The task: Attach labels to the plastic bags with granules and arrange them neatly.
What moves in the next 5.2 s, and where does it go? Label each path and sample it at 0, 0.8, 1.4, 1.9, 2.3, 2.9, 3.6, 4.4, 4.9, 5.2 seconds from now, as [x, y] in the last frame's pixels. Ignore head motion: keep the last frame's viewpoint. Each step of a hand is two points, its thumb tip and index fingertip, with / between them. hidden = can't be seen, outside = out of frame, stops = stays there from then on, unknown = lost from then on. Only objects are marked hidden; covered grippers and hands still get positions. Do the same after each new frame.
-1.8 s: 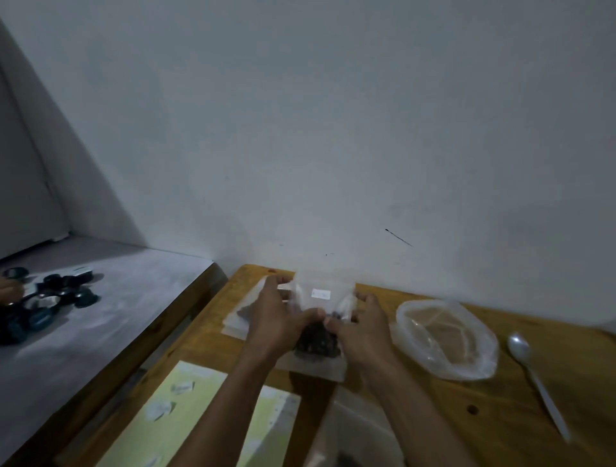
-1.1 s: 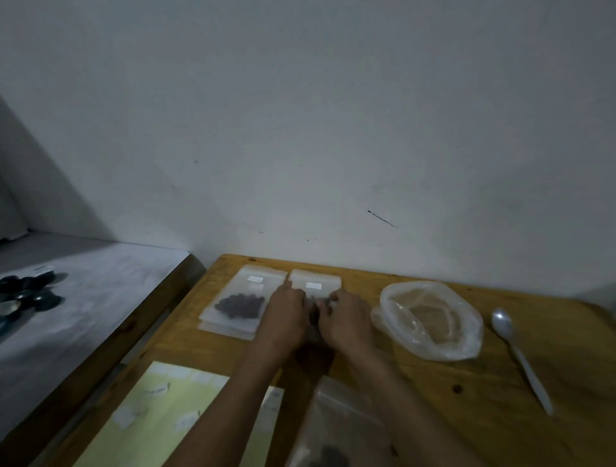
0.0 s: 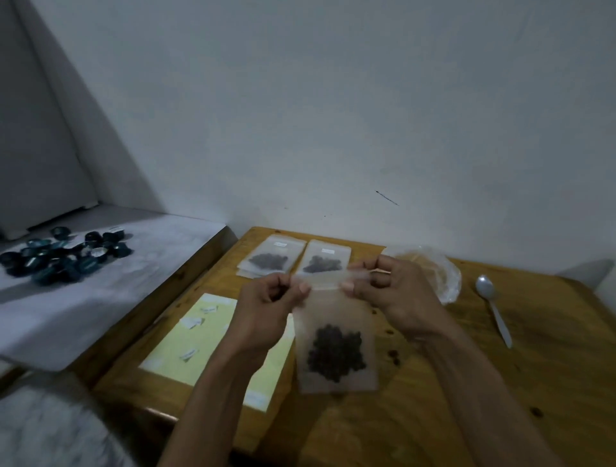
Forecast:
clear pouch of coffee beans: [335, 336] [109, 327] [110, 342] [208, 321] [222, 317] [246, 305] [299, 250] [298, 262] stops
small white label: hidden hidden [194, 333] [204, 289] [223, 281] [250, 275] [302, 230] [302, 246] stops
left hand: [307, 287]/[311, 294] [50, 276]/[66, 281] [60, 282]/[83, 293] [173, 265]/[189, 279] [192, 261]/[207, 272] [246, 269]/[227, 254] [292, 246]/[275, 226] [290, 255]/[282, 247] [289, 253]/[284, 243] [305, 248]/[299, 238]
right hand: [344, 291]/[349, 276] [201, 334]/[212, 346] [183, 319]/[190, 334] [202, 276]/[209, 284] [222, 272]/[227, 279] [245, 267]/[281, 237] [300, 249]/[328, 227] [302, 258]/[314, 255] [303, 256]/[316, 252] [318, 256]/[326, 247]

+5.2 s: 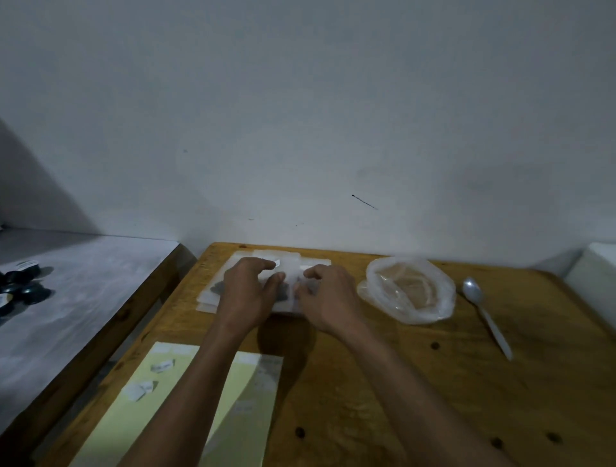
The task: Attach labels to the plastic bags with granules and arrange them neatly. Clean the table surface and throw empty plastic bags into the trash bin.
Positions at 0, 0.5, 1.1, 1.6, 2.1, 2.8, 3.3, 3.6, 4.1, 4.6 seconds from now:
handful of loose coffee beans: [397, 394] [397, 394] [392, 374] [404, 355] [419, 347] hidden hidden hidden [452, 387] hidden
left hand: [280, 272]/[271, 260] [282, 356]/[281, 344] [317, 366]/[316, 366] [355, 349]/[348, 340] [355, 352]/[347, 335] [355, 353]/[349, 342] [357, 355]/[348, 335] [357, 356]/[346, 335] [358, 355]/[348, 339] [359, 357]/[352, 345]
right hand: [297, 282]/[305, 268] [302, 422]/[298, 398] [376, 379]/[369, 373] [388, 361]/[386, 349] [416, 335]/[405, 339] [379, 327]/[378, 337] [386, 392]/[390, 382] [393, 383]/[403, 392] [449, 372]/[436, 381] [407, 394]/[416, 413]

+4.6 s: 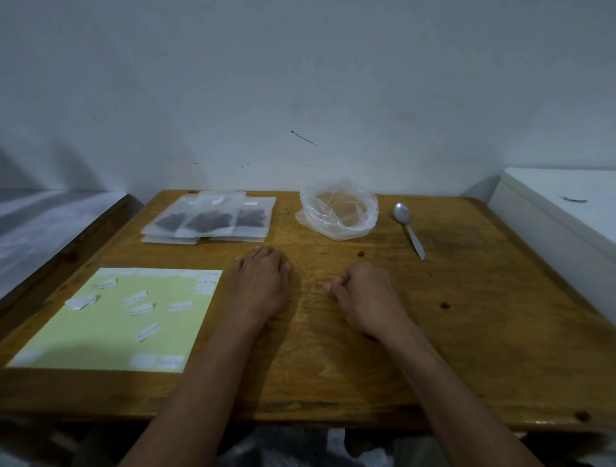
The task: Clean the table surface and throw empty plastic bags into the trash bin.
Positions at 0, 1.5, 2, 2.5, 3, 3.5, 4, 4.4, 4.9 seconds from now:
handful of loose coffee beans: hidden hidden [501, 324] [573, 368] outside hidden hidden hidden hidden
left hand: [289, 263]/[286, 258] [372, 277]/[367, 263] [379, 279]/[376, 278] [407, 284]/[401, 266] [478, 322]/[466, 319] [528, 336]/[506, 324] outside outside outside
right hand: [324, 281]/[331, 295] [393, 307]/[392, 306] [500, 303]/[493, 301] [446, 298]/[443, 304] outside [581, 405]/[583, 407] outside outside outside

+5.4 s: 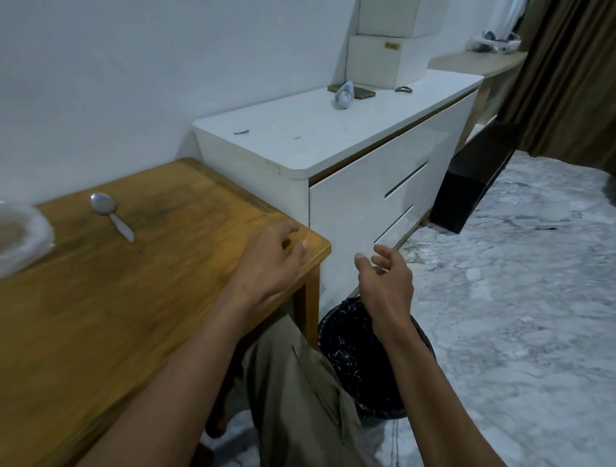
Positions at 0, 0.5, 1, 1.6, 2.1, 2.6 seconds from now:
empty crumpled plastic bag: [19, 238] [19, 238] [20, 246] [201, 189] [402, 240] [388, 334]
left hand: [308, 240]/[304, 223] [65, 275]/[47, 254] outside [151, 216]/[98, 166] [396, 262]/[371, 217] [394, 319]/[367, 277]
right hand: [363, 253]/[377, 246] [90, 262]/[101, 238] outside [171, 207]/[196, 157] [419, 258]/[455, 224] [419, 323]/[450, 298]

